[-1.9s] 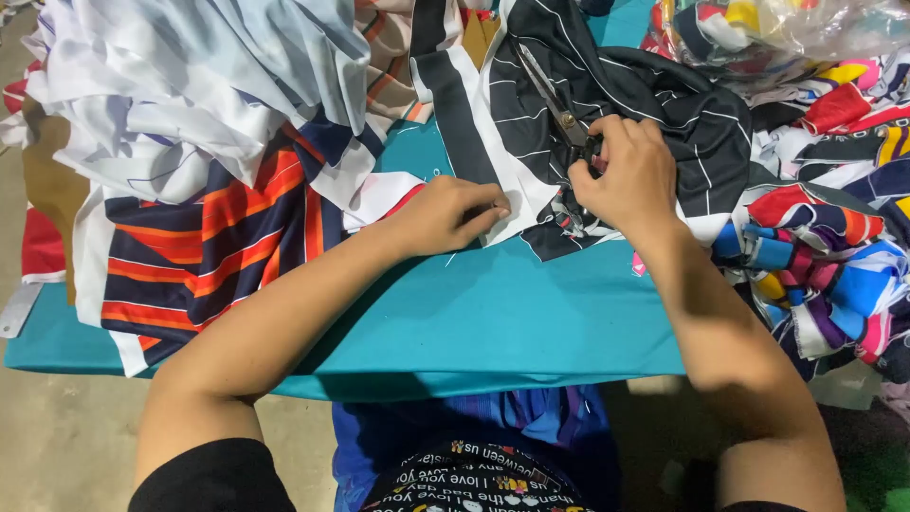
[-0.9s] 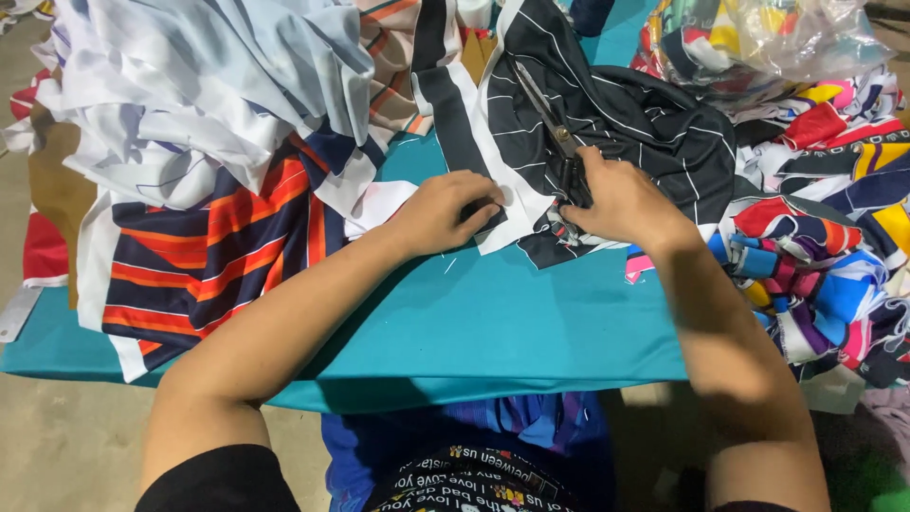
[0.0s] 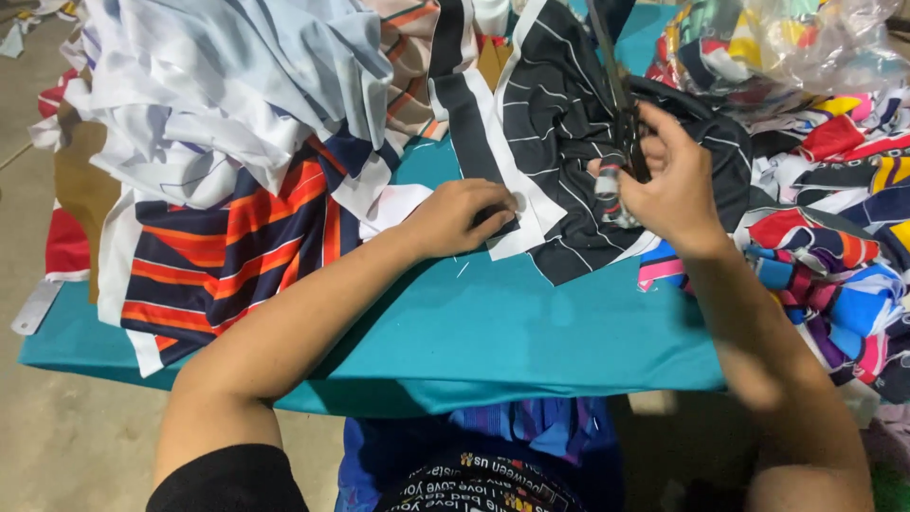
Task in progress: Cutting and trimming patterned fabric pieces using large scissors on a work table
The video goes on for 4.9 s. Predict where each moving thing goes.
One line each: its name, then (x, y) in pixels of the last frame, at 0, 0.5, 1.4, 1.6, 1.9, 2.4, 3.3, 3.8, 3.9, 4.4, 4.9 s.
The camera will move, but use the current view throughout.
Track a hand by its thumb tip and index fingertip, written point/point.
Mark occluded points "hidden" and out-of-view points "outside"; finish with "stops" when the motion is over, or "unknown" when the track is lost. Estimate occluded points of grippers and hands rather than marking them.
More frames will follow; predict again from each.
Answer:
large scissors with cloth-wrapped handle: (626, 121) (496, 143) (570, 106) (571, 110) (574, 108) (573, 110) (562, 115) (567, 110) (568, 107) (556, 114) (570, 110)
black fabric strip with white border: (469, 137) (465, 118) (469, 125) (470, 125) (469, 125) (470, 125) (470, 121) (469, 126) (469, 124) (468, 124) (470, 116)
left hand: (510, 213)/(511, 213) (493, 178)/(502, 160) (498, 201)/(501, 196) (506, 207)/(508, 193) (515, 229)/(516, 197) (513, 230)/(517, 196) (514, 230)/(517, 197) (515, 234)/(522, 196) (514, 232)/(520, 197) (508, 222)/(491, 193) (499, 195)/(488, 156)
right hand: (588, 167)/(626, 101) (547, 189)/(536, 144) (585, 182)/(593, 120) (579, 184)/(591, 127) (583, 181)/(600, 130) (584, 181)/(600, 130) (571, 190)/(590, 132) (576, 183)/(593, 131) (570, 175)/(596, 122) (569, 188)/(583, 135) (577, 182)/(596, 131)

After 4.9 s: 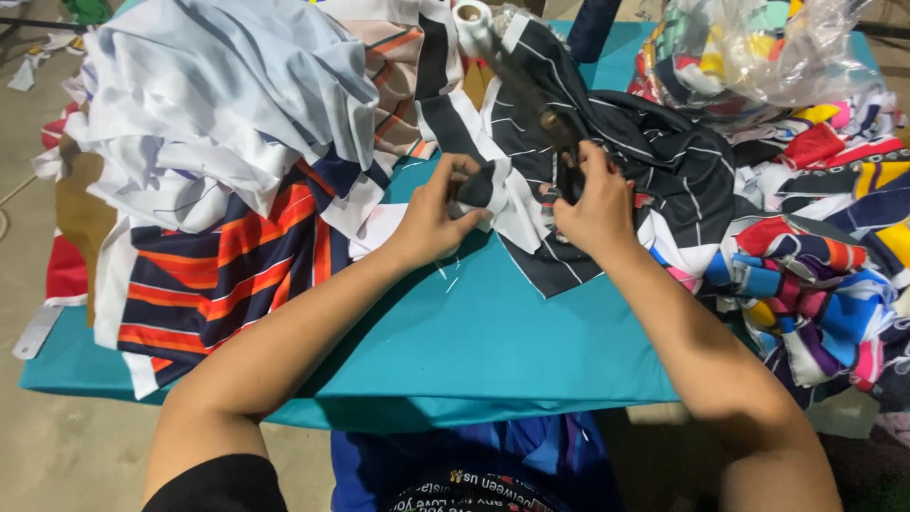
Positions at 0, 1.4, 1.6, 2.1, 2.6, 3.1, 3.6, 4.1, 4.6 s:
large scissors with cloth-wrapped handle: (555, 127) (622, 93) (640, 93) (521, 146) (606, 104) (574, 118) (553, 147) (532, 194) (513, 219)
black fabric strip with white border: (455, 135) (455, 140) (455, 140) (451, 138) (455, 135) (457, 134) (440, 119) (438, 110) (437, 99)
black pinstriped fabric piece: (621, 137) (594, 141) (595, 142) (600, 149) stops
left hand: (487, 210)/(473, 173) (467, 193)/(489, 182) (469, 204)/(502, 196) (459, 191)/(489, 156) (478, 186)/(507, 196) (481, 197)/(504, 197) (463, 172)/(481, 156) (460, 146)/(459, 117) (435, 125)/(439, 106)
right hand: (566, 196)/(580, 146) (600, 162)/(629, 127) (596, 150)/(641, 123) (513, 206)/(535, 167) (565, 166)/(618, 121) (537, 187)/(571, 148) (532, 198)/(540, 180) (550, 221)/(510, 203) (561, 251)/(501, 241)

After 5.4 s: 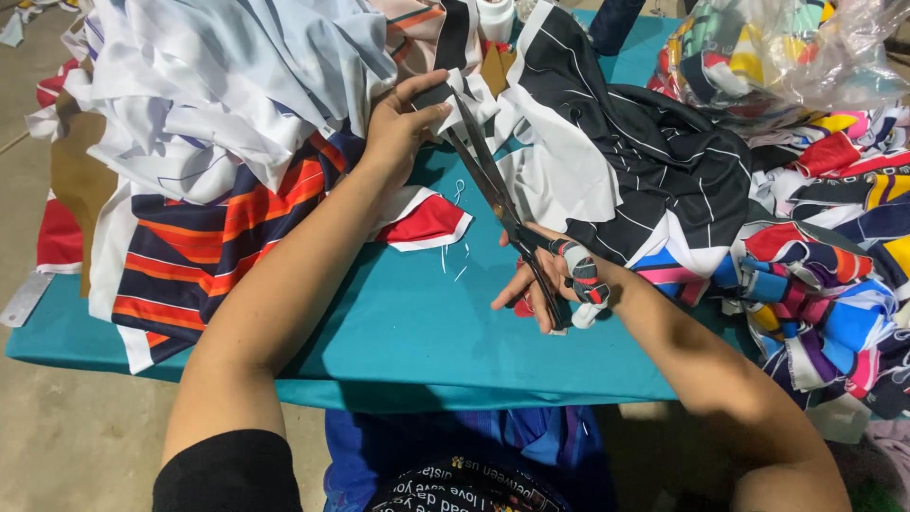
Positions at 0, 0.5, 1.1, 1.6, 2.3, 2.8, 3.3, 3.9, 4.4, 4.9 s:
black fabric strip with white border: (455, 82) (453, 95) (458, 107) (457, 110) (458, 113) (454, 106) (462, 113) stops
left hand: (450, 112)/(445, 75) (460, 127)/(456, 82) (474, 151)/(476, 92) (474, 151)/(476, 87) (474, 154)/(476, 87) (468, 128)/(471, 83) (477, 152)/(477, 82) (476, 155)/(471, 75) (474, 142)/(472, 80) (479, 157)/(474, 79)
right hand: (554, 267)/(504, 249) (554, 272)/(498, 249) (532, 272)/(498, 252) (521, 278)/(498, 254) (535, 312)/(497, 252) (504, 288)/(491, 251) (510, 282)/(497, 254) (501, 302)/(491, 250) (507, 302)/(493, 250) (516, 303)/(496, 250)

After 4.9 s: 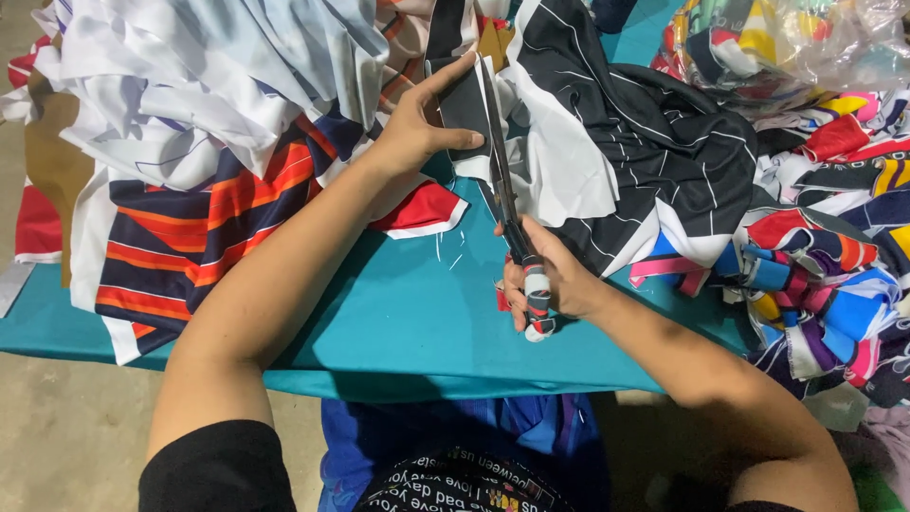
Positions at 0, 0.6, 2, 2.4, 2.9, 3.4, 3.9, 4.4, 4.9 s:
left hand: (478, 141)/(473, 58) (475, 127)/(471, 57) (477, 135)/(474, 57) (475, 121)/(473, 56) (477, 126)/(470, 58) stops
right hand: (515, 294)/(495, 239) (507, 274)/(497, 244) (508, 290)/(494, 239) (491, 284)/(488, 233) (514, 279)/(493, 235) (507, 273)/(496, 240) (518, 282)/(496, 239) (497, 290)/(489, 235) (521, 292)/(493, 233)

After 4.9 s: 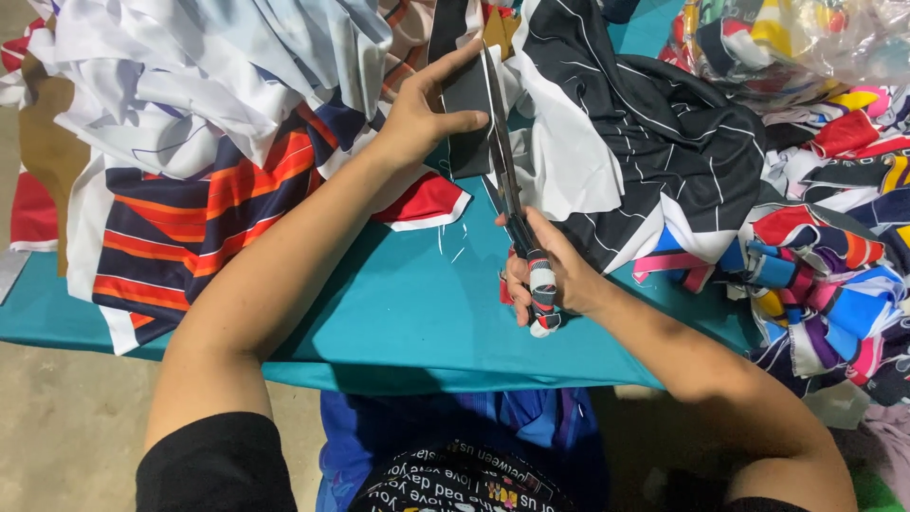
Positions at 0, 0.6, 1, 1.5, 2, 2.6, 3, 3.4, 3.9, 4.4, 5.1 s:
left hand: (483, 121)/(478, 46) (486, 126)/(480, 45) (489, 132)/(483, 46) (475, 104)/(475, 44) (479, 109)/(471, 37) (488, 132)/(480, 45) (486, 132)/(478, 43) (486, 129)/(479, 41) (483, 115)/(473, 39) (489, 130)/(479, 44) (486, 137)/(480, 49)
right hand: (525, 286)/(497, 226) (507, 282)/(495, 228) (500, 290)/(496, 232) (497, 284)/(492, 233) (510, 265)/(495, 231) (509, 273)/(499, 231) (504, 281)/(497, 230) (497, 280)/(494, 229) (497, 277)/(494, 228) (505, 280)/(496, 227) (509, 265)/(495, 231)

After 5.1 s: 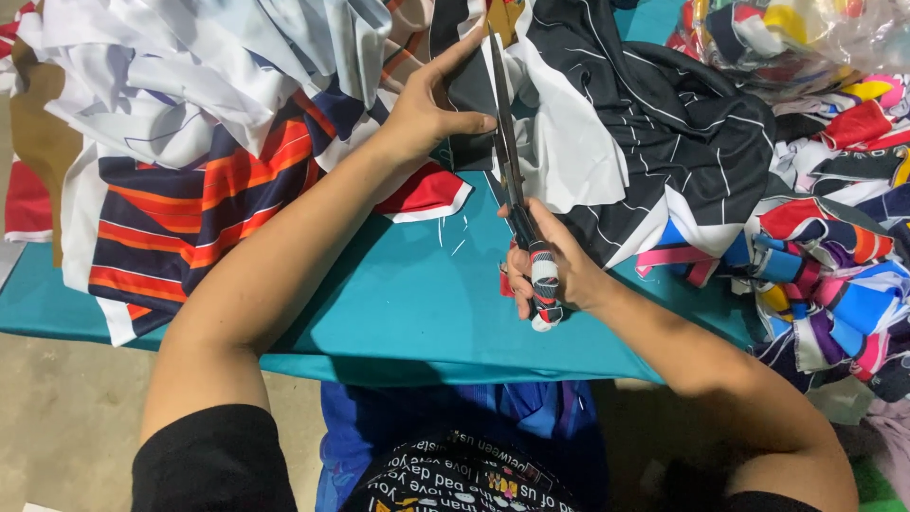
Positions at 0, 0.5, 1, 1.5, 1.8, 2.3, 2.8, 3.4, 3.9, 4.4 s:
left hand: (489, 126)/(483, 33) (490, 125)/(484, 33) (476, 95)/(472, 27) (484, 117)/(479, 28) (486, 118)/(481, 27) (487, 121)/(482, 28) (487, 122)/(482, 29) (481, 106)/(476, 31) (484, 112)/(473, 24) (477, 87)/(475, 25)
right hand: (511, 258)/(498, 223) (503, 277)/(497, 218) (512, 270)/(495, 217) (512, 268)/(498, 217) (504, 280)/(496, 220) (511, 270)/(496, 217) (499, 272)/(494, 219) (515, 267)/(496, 218) (514, 273)/(496, 221) (498, 273)/(494, 218)

